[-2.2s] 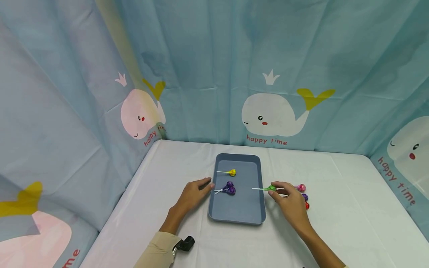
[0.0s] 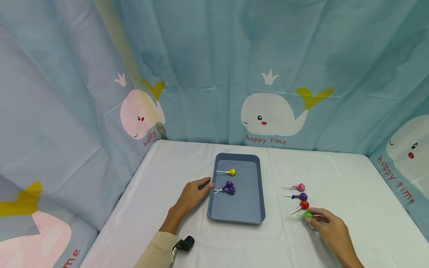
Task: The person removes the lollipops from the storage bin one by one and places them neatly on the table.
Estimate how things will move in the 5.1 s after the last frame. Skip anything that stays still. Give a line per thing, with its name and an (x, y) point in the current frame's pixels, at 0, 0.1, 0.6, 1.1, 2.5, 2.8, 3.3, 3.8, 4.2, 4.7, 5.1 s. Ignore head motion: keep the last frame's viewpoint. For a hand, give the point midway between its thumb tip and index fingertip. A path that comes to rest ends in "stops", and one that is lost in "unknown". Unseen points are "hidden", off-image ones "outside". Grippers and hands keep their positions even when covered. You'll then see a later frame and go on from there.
right hand: (305, 216) (304, 217) (304, 217) (305, 213) (262, 194) (256, 192) (242, 189) (232, 186) (229, 186) (227, 188) (227, 190)

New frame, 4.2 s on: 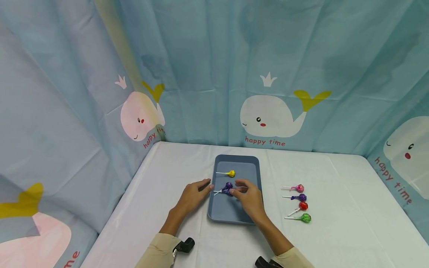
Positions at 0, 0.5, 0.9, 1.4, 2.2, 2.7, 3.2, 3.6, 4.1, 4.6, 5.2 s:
purple lollipop: (227, 192) (227, 192) (227, 192) (229, 189) (247, 184) (265, 184) (287, 186) (305, 188) (321, 192) stops
right hand: (229, 187) (227, 189) (226, 191) (228, 190) (245, 184) (266, 184) (288, 186) (305, 189) (323, 193) (328, 195) (327, 194)

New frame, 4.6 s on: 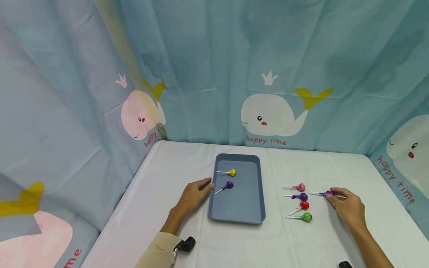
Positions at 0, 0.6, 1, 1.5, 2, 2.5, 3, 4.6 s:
right hand: (329, 194) (329, 193) (329, 190) (311, 181) (286, 175) (265, 175) (249, 176) (225, 183)

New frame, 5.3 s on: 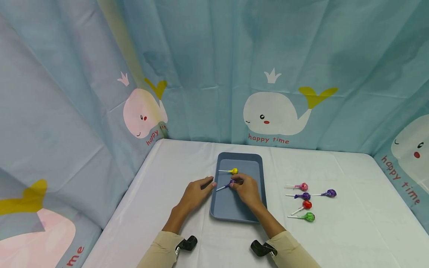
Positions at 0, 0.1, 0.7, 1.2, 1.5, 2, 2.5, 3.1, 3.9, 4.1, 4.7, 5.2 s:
purple lollipop: (229, 185) (229, 184) (236, 181) (248, 179) (258, 180) (276, 182) (294, 187) (317, 194) (332, 203) (333, 204) stops
right hand: (227, 183) (227, 183) (234, 181) (247, 179) (258, 180) (276, 183) (295, 188) (320, 195) (336, 203) (336, 205) (336, 204) (336, 198)

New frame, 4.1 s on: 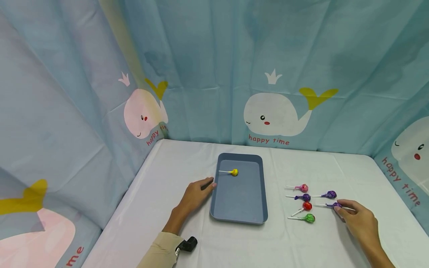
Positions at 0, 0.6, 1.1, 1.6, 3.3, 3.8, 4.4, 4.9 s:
right hand: (337, 206) (337, 205) (336, 199) (315, 190) (252, 180) (242, 176) (235, 173) (232, 172)

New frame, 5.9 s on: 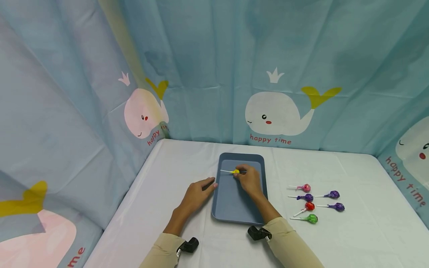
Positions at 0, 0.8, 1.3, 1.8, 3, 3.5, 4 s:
yellow lollipop: (234, 172) (240, 172) (250, 173) (266, 178) (315, 196) (333, 206) (339, 214)
right hand: (231, 172) (237, 172) (248, 173) (266, 178) (316, 196) (335, 206) (342, 214)

